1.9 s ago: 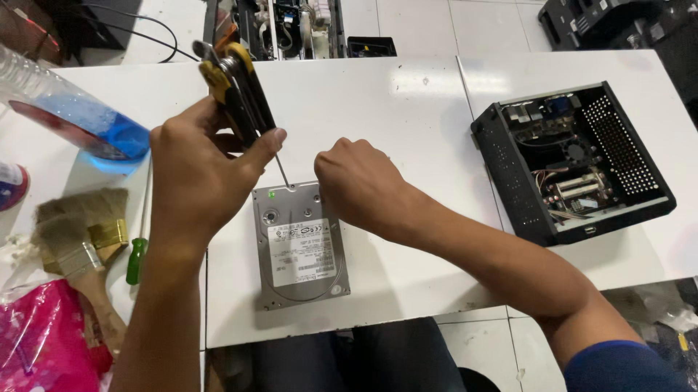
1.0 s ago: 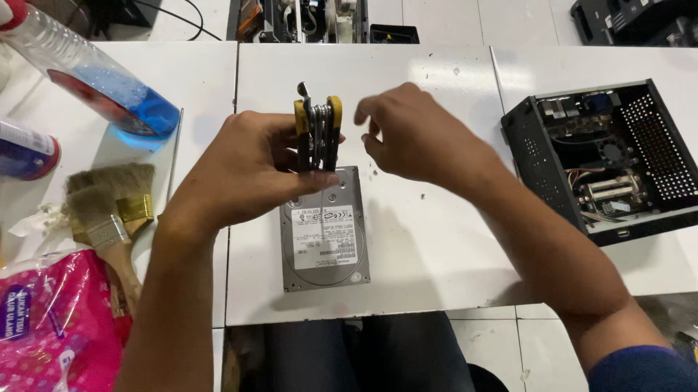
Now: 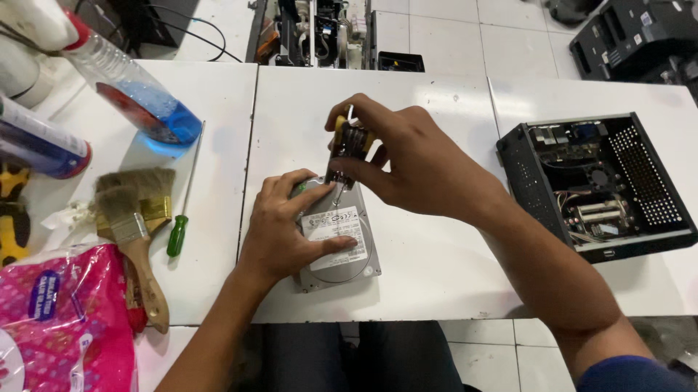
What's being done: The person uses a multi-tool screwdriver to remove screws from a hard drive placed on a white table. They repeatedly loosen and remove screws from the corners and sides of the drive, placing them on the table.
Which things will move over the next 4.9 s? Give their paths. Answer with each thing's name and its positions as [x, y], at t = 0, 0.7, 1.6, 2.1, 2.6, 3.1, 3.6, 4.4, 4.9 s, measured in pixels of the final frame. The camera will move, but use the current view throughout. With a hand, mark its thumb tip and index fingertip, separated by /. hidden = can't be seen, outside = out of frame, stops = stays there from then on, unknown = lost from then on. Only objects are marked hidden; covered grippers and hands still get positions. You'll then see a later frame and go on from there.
yellow and black folding multi-tool screwdriver: [348, 150] [355, 143] [315, 161] [336, 164] [350, 158] [358, 163] [352, 147] [326, 161] [350, 145]
small metal screw: [337, 203] [334, 203] hidden hidden [315, 205] [326, 203] [337, 202] hidden hidden
left hand: [352, 243]/[332, 186] [354, 245]/[335, 182] [352, 242]/[333, 193] [353, 246]/[336, 183] [348, 242]/[332, 180] [352, 244]/[334, 189] [352, 243]/[337, 186] [365, 186]/[357, 156] [371, 188]/[352, 119]
right hand: [334, 166]/[332, 131] [340, 155]/[344, 123] [308, 172]/[301, 121] [319, 131]/[324, 109] [368, 151]/[340, 142] [328, 170]/[330, 136] [358, 152]/[336, 127] [325, 157]/[306, 124] [360, 148]/[359, 114]

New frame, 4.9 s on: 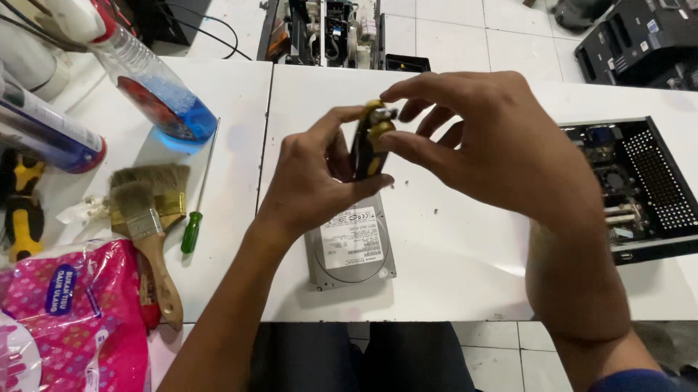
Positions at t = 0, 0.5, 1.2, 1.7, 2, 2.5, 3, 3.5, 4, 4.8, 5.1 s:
yellow and black folding multi-tool screwdriver: [371, 142] [364, 158] [380, 153] [361, 150] [375, 149] [360, 156] [366, 150] [370, 168] [376, 148] [270, 142] [273, 143]
left hand: [390, 185]/[371, 115] [392, 191]/[374, 126] [379, 194]/[377, 124] [369, 184]/[372, 146] [391, 194]/[381, 145] [371, 194]/[367, 163] [364, 189]/[373, 153] [385, 198]/[367, 136] [378, 192]/[383, 160] [286, 137]/[284, 141] [292, 137]/[288, 139]
right hand: [383, 144]/[382, 109] [372, 148]/[357, 128] [427, 134]/[378, 112] [377, 155]/[363, 120] [360, 153]/[357, 121] [360, 151]/[360, 131] [383, 136]/[359, 102] [368, 174]/[345, 155] [374, 148]/[354, 121] [362, 202]/[359, 201] [363, 207]/[362, 200]

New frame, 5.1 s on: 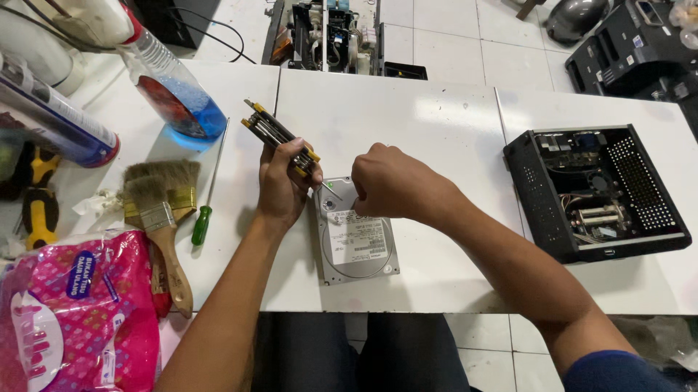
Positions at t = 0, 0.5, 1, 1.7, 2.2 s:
yellow and black folding multi-tool screwdriver: [281, 143] [282, 140] [283, 139] [281, 139] [356, 123]
small metal screw: hidden hidden [391, 170] [381, 156] hidden
left hand: [300, 137]/[295, 139] [302, 137]/[297, 138] [302, 137]/[298, 138] [300, 136]/[298, 140] [380, 161]/[365, 152]
right hand: [366, 204]/[366, 198] [361, 202]/[366, 199] [393, 168]/[399, 165] [388, 156]/[384, 148] [349, 142]/[343, 118]

